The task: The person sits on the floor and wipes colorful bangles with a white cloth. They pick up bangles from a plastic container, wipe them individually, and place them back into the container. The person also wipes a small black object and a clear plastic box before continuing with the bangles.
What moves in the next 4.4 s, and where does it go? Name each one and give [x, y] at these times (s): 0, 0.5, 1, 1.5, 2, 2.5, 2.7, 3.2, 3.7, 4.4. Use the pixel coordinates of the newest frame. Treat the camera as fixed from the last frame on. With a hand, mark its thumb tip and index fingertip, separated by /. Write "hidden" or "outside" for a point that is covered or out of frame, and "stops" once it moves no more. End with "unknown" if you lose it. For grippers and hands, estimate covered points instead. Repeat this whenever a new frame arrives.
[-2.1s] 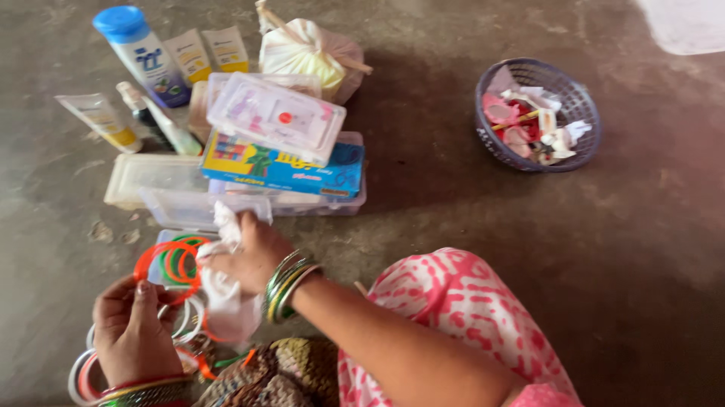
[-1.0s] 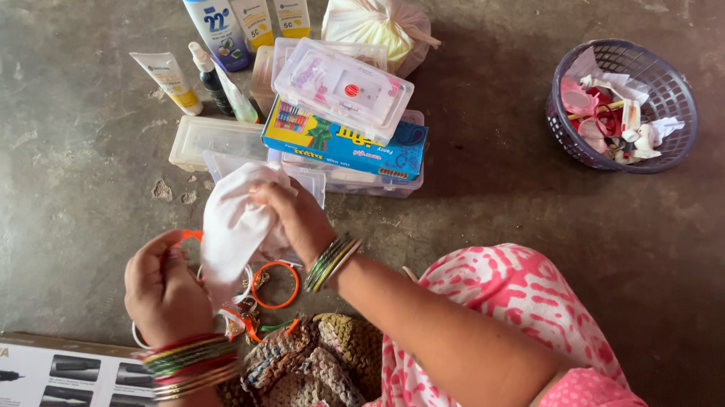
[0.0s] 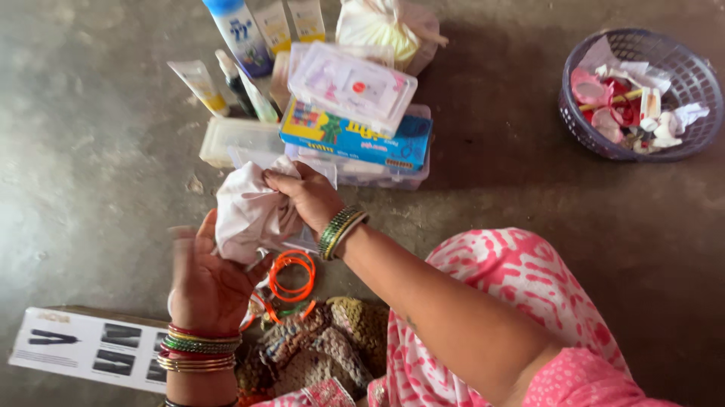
white cloth: [252, 210] [220, 181] [262, 191] [231, 166] [157, 143] [109, 86] [131, 90] [185, 117] [170, 136] [202, 151]
left hand: [220, 243]/[225, 219] [67, 186]/[96, 203] [146, 159]/[228, 154] [123, 118]/[189, 113] outside/[37, 127] outside outside/[20, 79] outside [25, 156]/[21, 159] [5, 190]/[5, 166]
right hand: [269, 174]/[263, 173] [336, 60]/[336, 75] outside [286, 103]/[287, 118] [325, 30]/[334, 33] outside outside outside [295, 4]/outside outside/[361, 6]

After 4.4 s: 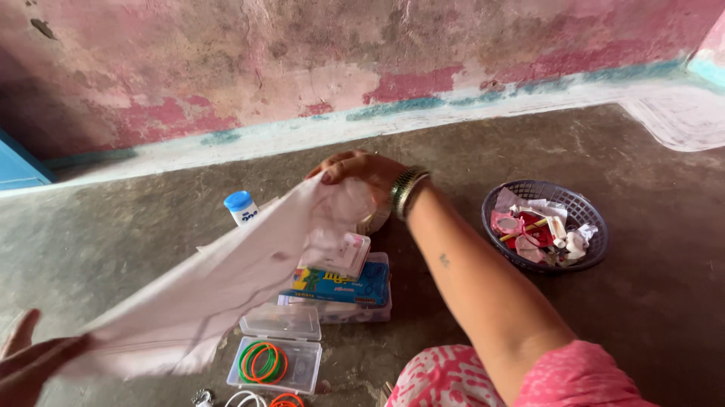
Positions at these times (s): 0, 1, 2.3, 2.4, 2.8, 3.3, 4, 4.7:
white cloth: [227, 283] [250, 286] [202, 245] [242, 269] [203, 264] [244, 282] [247, 275] [257, 270]
left hand: [102, 322]/[104, 307] [194, 246]/[134, 197] [199, 298]/[184, 287] [168, 274]/[153, 268] [144, 273]/[168, 263] [170, 292]/[185, 274] [176, 278]/[198, 281] [219, 283]/[225, 271]
right hand: [320, 182]/[327, 184] [207, 236]/[198, 223] [264, 211]/[250, 209] [272, 191]/[256, 180] [265, 162]/[252, 173] [271, 227]/[263, 220] [297, 215]/[288, 234] [277, 256]/[272, 257]

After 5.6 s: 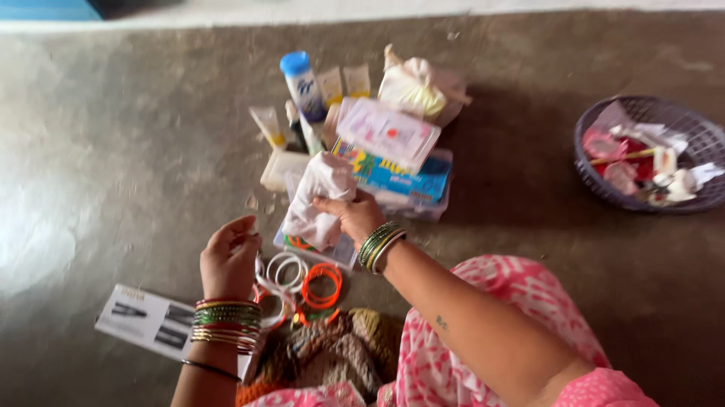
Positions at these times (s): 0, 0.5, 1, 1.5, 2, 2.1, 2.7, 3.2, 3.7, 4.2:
white cloth: [319, 201] [318, 243] [331, 235] [324, 240] [322, 231] [322, 228] [293, 245] [322, 264] [318, 253] [317, 250]
orange bangle: [322, 285] [322, 285] [322, 285] [322, 279] [308, 266] [319, 274] [313, 262] [308, 251] [309, 234] [312, 230]
left hand: [257, 239]/[254, 222] [330, 277]/[324, 265] [316, 271]/[310, 275] [316, 280]/[317, 282] [305, 264]/[313, 263] [308, 265]/[316, 266] [301, 264]/[308, 265] [283, 259]/[294, 252] [285, 259]/[298, 255] [292, 264]/[303, 259]
right hand: [316, 203]/[318, 192] [332, 242]/[334, 226] [348, 237]/[349, 222] [339, 246]/[335, 224] [325, 245]/[333, 204] [323, 245]/[333, 193] [302, 279]/[282, 230] [313, 249]/[310, 250] [312, 240]/[311, 238] [312, 240]/[305, 228]

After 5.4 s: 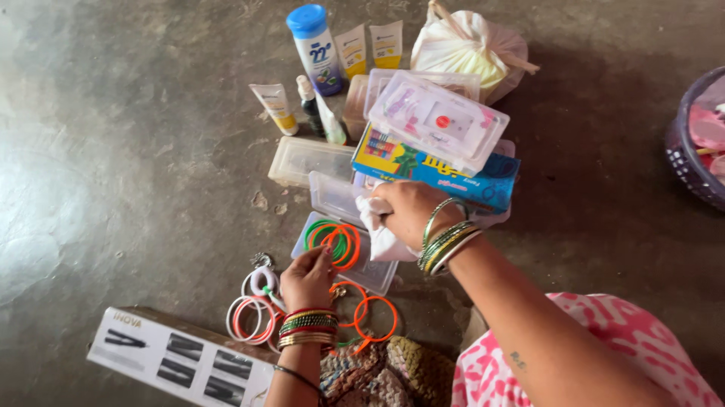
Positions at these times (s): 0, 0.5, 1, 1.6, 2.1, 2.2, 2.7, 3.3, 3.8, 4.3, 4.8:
white cloth: [379, 226] [367, 253] [381, 285] [309, 269] [297, 276] [312, 261] [314, 252] [317, 260] [313, 258] [310, 260] [305, 257]
orange bangle: [348, 303] [348, 303] [347, 295] [284, 295] [284, 281] [284, 278] [281, 275] [285, 268] [286, 263] [283, 263] [288, 271]
left hand: [326, 249]/[328, 249] [320, 256]/[315, 254] [363, 299]/[350, 295] [288, 298]/[288, 294] [284, 290]/[290, 275] [285, 293]/[292, 276] [288, 290]/[294, 272] [261, 281]/[269, 264] [272, 275]/[278, 263] [271, 277]/[278, 266] [278, 275]/[272, 267]
right hand: [380, 216]/[375, 203] [365, 243]/[362, 241] [374, 280]/[364, 271] [318, 279]/[293, 225] [315, 272]/[293, 250] [316, 261]/[302, 234] [313, 256]/[304, 226] [321, 263]/[318, 237] [314, 260]/[310, 241] [311, 258]/[308, 242] [317, 265]/[304, 243]

